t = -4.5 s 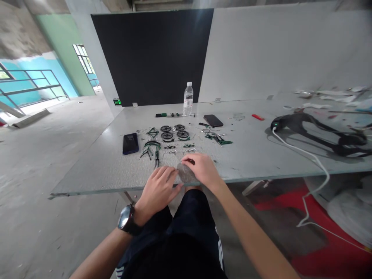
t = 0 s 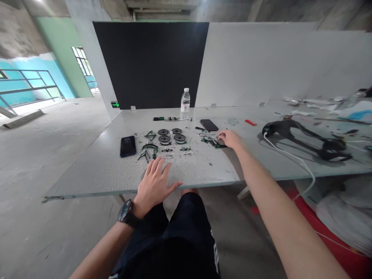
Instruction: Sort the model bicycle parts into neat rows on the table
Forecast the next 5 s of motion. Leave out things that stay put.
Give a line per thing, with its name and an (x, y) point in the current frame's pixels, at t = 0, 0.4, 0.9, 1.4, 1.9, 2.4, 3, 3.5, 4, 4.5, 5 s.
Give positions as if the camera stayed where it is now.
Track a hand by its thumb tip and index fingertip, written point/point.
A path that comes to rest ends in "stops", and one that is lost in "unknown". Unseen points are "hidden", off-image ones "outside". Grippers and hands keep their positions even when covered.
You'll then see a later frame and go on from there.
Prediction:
small silver metal rod: hidden hidden hidden hidden hidden hidden hidden hidden (214, 137) (215, 129) (193, 153)
left hand: (180, 182)/(171, 164) (213, 180)/(205, 171) (219, 181)/(215, 175) (216, 180)/(210, 175) (216, 180)/(210, 175) (215, 180)/(210, 176) (216, 180)/(211, 176) (215, 179)/(210, 176) (215, 180)/(211, 175) (215, 180)/(211, 176) (219, 198)/(207, 185)
right hand: (219, 137)/(218, 137) (208, 135)/(209, 135) (208, 134)/(209, 136) (212, 138)/(212, 137) (220, 135)/(219, 134) (219, 134)/(215, 133) (215, 137)/(215, 138) (212, 135)/(212, 138) (214, 137)/(215, 139) (216, 129)/(214, 130) (196, 150)/(193, 153)

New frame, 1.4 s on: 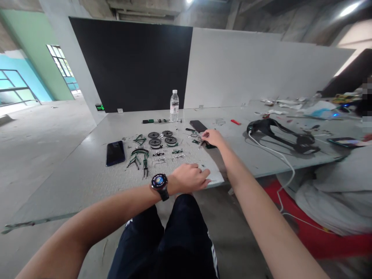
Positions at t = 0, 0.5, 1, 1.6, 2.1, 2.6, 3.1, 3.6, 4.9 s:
small silver metal rod: hidden hidden hidden hidden hidden (204, 137) (205, 130) (185, 155) (184, 162)
left hand: (209, 182)/(203, 176) (209, 181)/(203, 177) (209, 181)/(203, 177) (209, 181)/(204, 177) (209, 181)/(204, 177) (209, 181)/(204, 177) (209, 181)/(204, 177) (214, 200)/(202, 188) (195, 195)/(182, 168)
right hand: (202, 138)/(202, 138) (210, 135)/(208, 134) (209, 133)/(205, 133) (205, 137)/(205, 138) (202, 135)/(203, 138) (204, 137)/(205, 139) (206, 130)/(204, 130) (188, 152)/(185, 155) (191, 167)/(188, 163)

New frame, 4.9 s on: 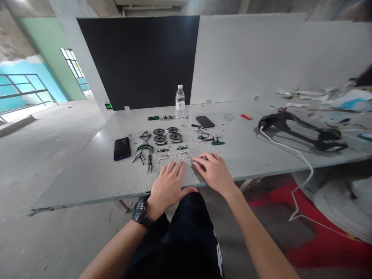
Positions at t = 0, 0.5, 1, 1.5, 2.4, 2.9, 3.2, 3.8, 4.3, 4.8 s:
right hand: (196, 163)/(193, 159) (195, 164)/(191, 158) (195, 164)/(191, 158) (196, 163)/(191, 158) (198, 161)/(195, 157) (211, 138)/(211, 139) (210, 137)/(210, 140) (211, 135)/(207, 136) (211, 136)/(208, 138) (223, 151)/(218, 148)

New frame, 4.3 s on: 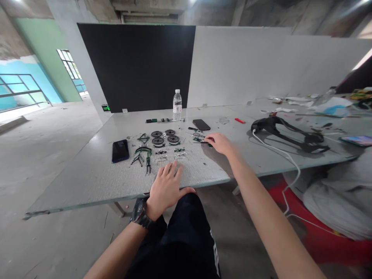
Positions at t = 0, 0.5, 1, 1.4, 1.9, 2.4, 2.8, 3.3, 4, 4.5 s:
dark green flat bicycle part: (210, 145) (215, 146) (215, 148) (206, 162) (175, 172) (147, 189) (133, 175) (134, 168) stops
left hand: (195, 190)/(182, 165) (195, 190)/(182, 165) (196, 190)/(183, 166) (195, 190)/(183, 166) (186, 192)/(181, 175) (152, 200)/(150, 188) (137, 181)/(136, 173) (136, 174)/(136, 167) (136, 174)/(135, 164) (136, 173)/(134, 164)
right hand: (207, 139)/(205, 140) (219, 154)/(214, 151) (215, 152)/(214, 148) (208, 167)/(205, 163) (184, 183)/(175, 177) (205, 175)/(199, 169) (207, 176)/(202, 173) (206, 176)/(202, 173) (206, 134)/(205, 135) (190, 129)/(190, 127)

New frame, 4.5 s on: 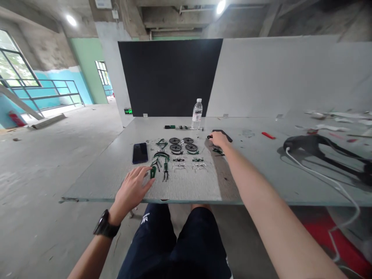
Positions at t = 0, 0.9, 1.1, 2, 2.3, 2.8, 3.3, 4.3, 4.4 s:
dark green flat bicycle part: (153, 172) (151, 174) (152, 173) (151, 169) (152, 172) (152, 174) (142, 188) (149, 177) (148, 178)
black slotted bicycle part: (210, 137) (156, 165) (155, 167) (153, 172) (165, 198) (183, 203) (154, 187) (165, 200) (171, 195)
left hand: (153, 178)/(151, 169) (157, 178)/(155, 166) (155, 177)/(156, 168) (152, 183)/(155, 176) (159, 215)/(166, 208) (162, 204)/(158, 173) (136, 204)/(143, 200) (143, 192)/(153, 188) (144, 195)/(155, 191)
right hand: (209, 139)/(208, 137) (157, 160)/(157, 157) (154, 160)/(154, 160) (154, 166)/(153, 166) (168, 194)/(166, 190) (189, 197)/(186, 190) (156, 181)/(152, 179) (167, 201)/(164, 202) (164, 191)/(161, 195)

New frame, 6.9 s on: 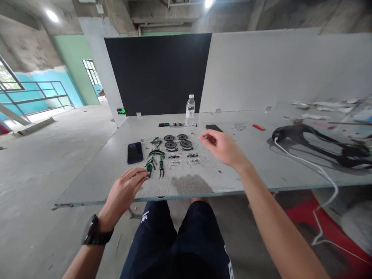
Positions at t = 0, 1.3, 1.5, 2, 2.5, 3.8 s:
curved silver wire part: hidden (203, 134) (180, 141) (170, 148) (174, 150) (173, 154)
left hand: (146, 177)/(149, 173) (121, 137)/(120, 139) (123, 137)/(122, 140) (124, 137)/(123, 142) (125, 138)/(125, 143) (127, 140)/(126, 145)
right hand: (199, 137)/(198, 142) (202, 133)/(203, 134) (181, 140)/(181, 141) (170, 146)/(170, 148) (174, 148)/(175, 149) (175, 152)/(174, 154)

